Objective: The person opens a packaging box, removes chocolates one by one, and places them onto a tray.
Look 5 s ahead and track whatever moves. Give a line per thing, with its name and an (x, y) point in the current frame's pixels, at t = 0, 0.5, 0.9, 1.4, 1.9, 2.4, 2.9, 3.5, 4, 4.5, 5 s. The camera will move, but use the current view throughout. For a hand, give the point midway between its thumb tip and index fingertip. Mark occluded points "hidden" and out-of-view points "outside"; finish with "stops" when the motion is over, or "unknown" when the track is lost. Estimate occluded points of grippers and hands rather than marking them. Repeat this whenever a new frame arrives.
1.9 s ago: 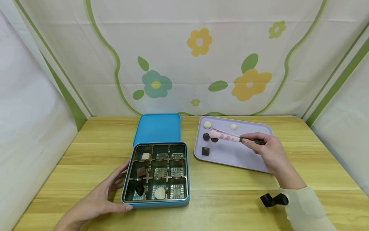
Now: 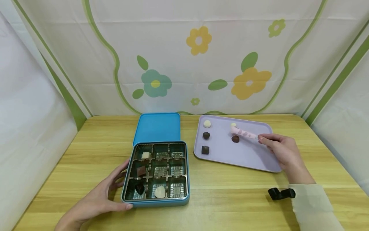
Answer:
pink-tipped tongs: (253, 137) (239, 135) (214, 147) (198, 162) (185, 170) (179, 174) (167, 180) (171, 178) (174, 176) (176, 172) (183, 168)
white heart-shaped chocolate: (160, 191) (160, 191) (160, 191) (160, 191) (160, 191) (160, 191) (160, 191) (156, 189) (156, 188) (156, 186) (160, 180)
right hand: (258, 136) (245, 137) (223, 149) (206, 163) (192, 171) (186, 173) (170, 177) (179, 175) (183, 173) (185, 170) (192, 166)

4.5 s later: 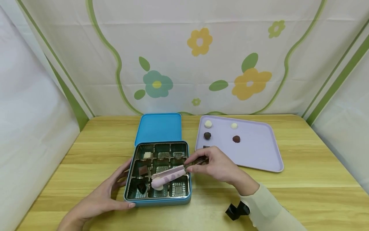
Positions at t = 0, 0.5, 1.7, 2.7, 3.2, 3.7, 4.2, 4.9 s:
pink-tipped tongs: (178, 172) (185, 168) (231, 155) (261, 151) stops
white heart-shaped chocolate: (158, 185) (162, 180) (207, 160) (237, 152) (238, 154) (237, 153) stops
right hand: (187, 169) (194, 165) (240, 155) (271, 153) (270, 154) (270, 154) (273, 154) (270, 152)

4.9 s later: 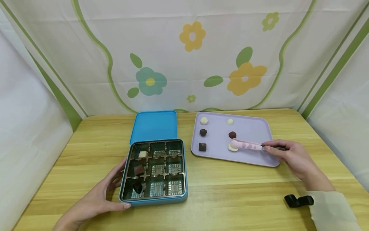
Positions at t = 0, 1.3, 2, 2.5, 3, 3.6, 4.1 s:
pink-tipped tongs: (257, 146) (260, 145) (232, 143) (191, 145) (172, 144) (160, 147) (153, 147)
right hand: (266, 148) (270, 146) (241, 145) (198, 146) (178, 145) (165, 146) (155, 145)

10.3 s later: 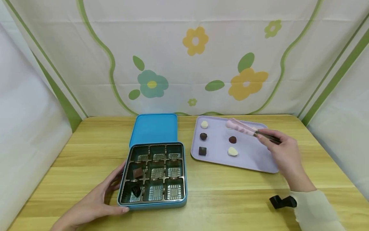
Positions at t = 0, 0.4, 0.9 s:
pink-tipped tongs: (251, 131) (213, 141) (176, 153)
right hand: (260, 134) (220, 142) (185, 153)

